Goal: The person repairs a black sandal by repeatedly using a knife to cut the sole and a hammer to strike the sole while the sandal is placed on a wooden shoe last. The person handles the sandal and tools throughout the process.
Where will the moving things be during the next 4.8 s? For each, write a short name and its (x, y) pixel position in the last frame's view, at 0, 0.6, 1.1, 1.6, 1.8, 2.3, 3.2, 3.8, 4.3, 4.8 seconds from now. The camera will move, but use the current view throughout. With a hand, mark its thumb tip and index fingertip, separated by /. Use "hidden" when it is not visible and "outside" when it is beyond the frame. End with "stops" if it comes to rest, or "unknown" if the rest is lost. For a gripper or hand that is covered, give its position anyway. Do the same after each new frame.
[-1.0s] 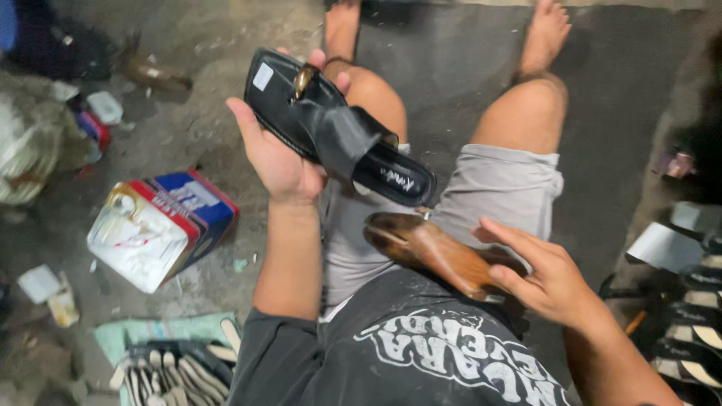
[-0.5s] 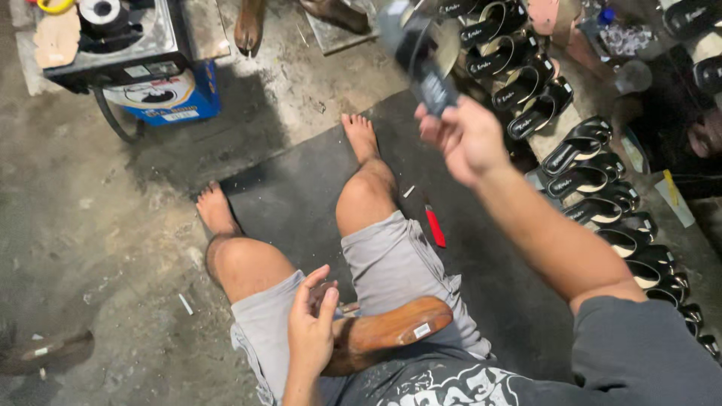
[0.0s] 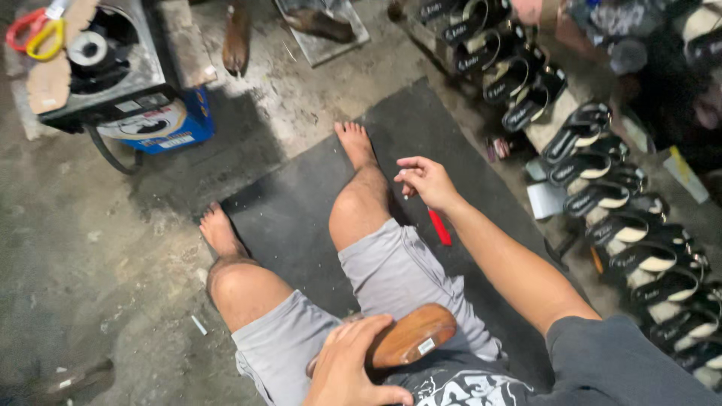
brown wooden shoe last: (400, 338) (250, 331) hidden hidden hidden hidden outside hidden hidden (159, 347)
red-handled knife: (439, 226) (439, 226) (439, 226) (439, 226) (439, 226) (439, 226) (439, 226) (439, 211) (522, 215) hidden
left hand: (400, 382)/(377, 317) (250, 351)/(232, 315) (252, 222)/(242, 214) (252, 208)/(248, 211) (243, 204)/(241, 208) (223, 227)/(228, 235) (243, 206)/(244, 214) (244, 198)/(234, 215) (251, 195)/(236, 210) (271, 204)/(230, 209)
right hand: (406, 175)/(402, 166) (431, 261)/(431, 263) (405, 119)/(407, 119) unknown

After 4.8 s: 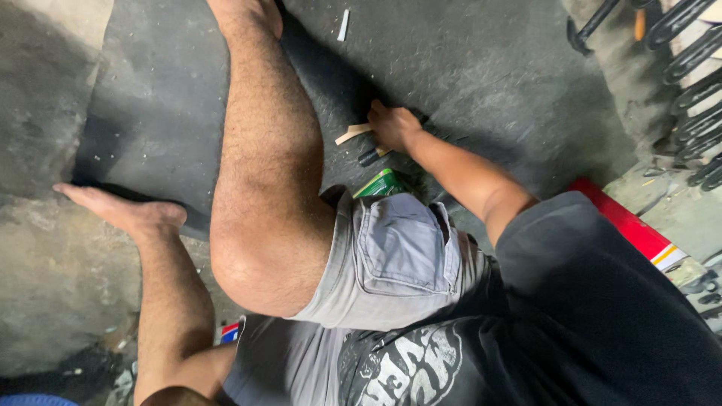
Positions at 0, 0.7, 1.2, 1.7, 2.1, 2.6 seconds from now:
brown wooden shoe last: (176, 398) outside (195, 376) (210, 350) (29, 217) hidden
flat wooden sticks: (357, 133) (444, 66) (405, 94) (469, 86) (259, 372) (198, 293)
left hand: (111, 166)/(62, 189) (58, 207)/(73, 191) (51, 233)/(79, 220) (212, 336)/(234, 325) (81, 216)/(39, 219) outside
right hand: (378, 137)/(376, 126) (446, 92)/(465, 72) (406, 97)/(416, 101) (468, 67)/(442, 61) (331, 232)/(327, 215) (244, 229)/(234, 198)

